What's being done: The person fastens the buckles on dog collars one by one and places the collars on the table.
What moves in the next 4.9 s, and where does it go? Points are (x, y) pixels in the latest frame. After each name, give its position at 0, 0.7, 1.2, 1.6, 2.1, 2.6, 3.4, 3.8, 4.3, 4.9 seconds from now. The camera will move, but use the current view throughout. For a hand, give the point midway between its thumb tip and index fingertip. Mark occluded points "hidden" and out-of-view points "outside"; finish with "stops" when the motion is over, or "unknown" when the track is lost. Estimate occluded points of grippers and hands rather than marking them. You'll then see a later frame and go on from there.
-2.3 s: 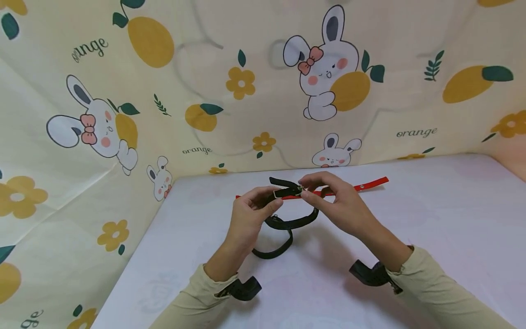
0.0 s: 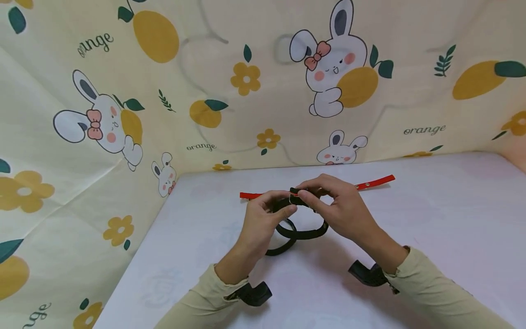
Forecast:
black dog collar: (301, 217) (299, 216) (299, 213) (300, 212) (300, 210) (296, 202) (290, 191) (289, 190) (302, 183) (309, 192)
left hand: (299, 201) (297, 198) (292, 192) (288, 192) (286, 190) (280, 184) (268, 175) (266, 174) (281, 182) (290, 193)
right hand: (302, 195) (302, 198) (305, 196) (307, 196) (307, 194) (313, 190) (316, 185) (317, 187) (331, 177) (335, 183)

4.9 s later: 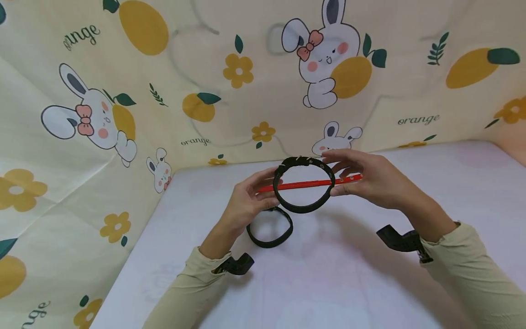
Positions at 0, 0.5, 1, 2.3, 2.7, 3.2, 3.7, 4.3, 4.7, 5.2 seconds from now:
black dog collar: (304, 185) (308, 196) (314, 204) (320, 220) (322, 223) stops
left hand: (284, 186) (291, 196) (297, 204) (305, 218) (304, 219) (264, 186) (248, 193) (249, 194) (245, 191) (248, 182)
right hand: (329, 175) (331, 187) (335, 199) (340, 215) (342, 216) (366, 179) (380, 180) (376, 180) (368, 175) (363, 162)

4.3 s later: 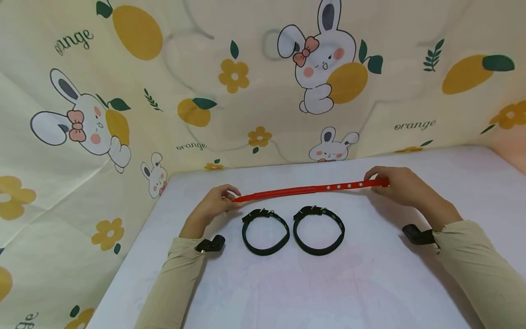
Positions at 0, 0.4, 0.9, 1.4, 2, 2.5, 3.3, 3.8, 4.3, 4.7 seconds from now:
red dog collar: (308, 190) (308, 191) (308, 194) (309, 192) (307, 197) (308, 200) (310, 207) (311, 208) (313, 206) (312, 211)
left hand: (245, 199) (241, 196) (244, 187) (245, 196) (246, 192) (248, 178) (254, 174) (259, 175) (267, 175) (275, 177)
right hand: (373, 186) (365, 181) (360, 167) (358, 166) (357, 165) (357, 158) (356, 153) (343, 163) (330, 170) (323, 173)

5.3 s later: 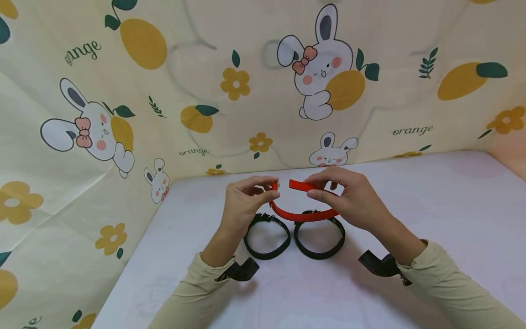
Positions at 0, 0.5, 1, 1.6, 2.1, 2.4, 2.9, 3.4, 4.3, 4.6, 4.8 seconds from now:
red dog collar: (307, 217) (305, 213) (305, 212) (305, 211) (301, 207) (298, 203) (298, 203) (301, 203) (298, 207) stops
left hand: (283, 186) (288, 190) (290, 191) (293, 194) (286, 188) (281, 184) (282, 185) (283, 186) (290, 192) stops
right hand: (312, 189) (307, 195) (305, 198) (303, 200) (306, 198) (310, 195) (308, 195) (309, 193) (304, 199) stops

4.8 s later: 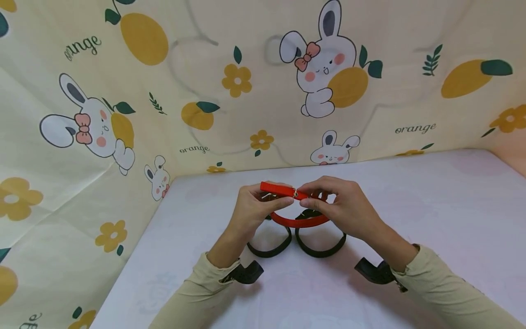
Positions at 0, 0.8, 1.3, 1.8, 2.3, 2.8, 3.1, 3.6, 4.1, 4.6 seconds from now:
red dog collar: (300, 207) (299, 212) (302, 205) (299, 208) (301, 208) (303, 208) (303, 216) stops
right hand: (305, 198) (302, 199) (310, 195) (309, 194) (303, 188) (303, 190) (304, 193) (307, 196) (310, 199) (312, 201)

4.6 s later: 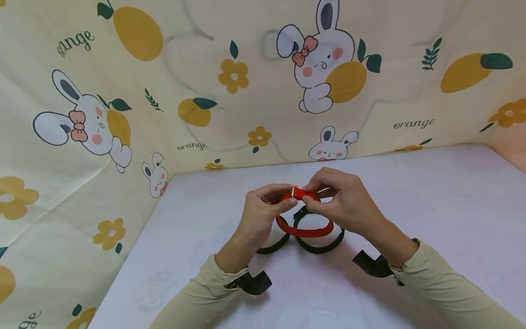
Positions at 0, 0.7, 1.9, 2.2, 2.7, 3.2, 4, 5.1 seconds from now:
red dog collar: (305, 213) (305, 212) (303, 204) (301, 202) (302, 204) (300, 202) (300, 197) (300, 203)
left hand: (301, 193) (301, 191) (284, 177) (280, 176) (286, 180) (282, 179) (274, 175) (284, 179)
right hand: (310, 198) (305, 197) (304, 191) (304, 191) (303, 192) (303, 191) (303, 188) (304, 194)

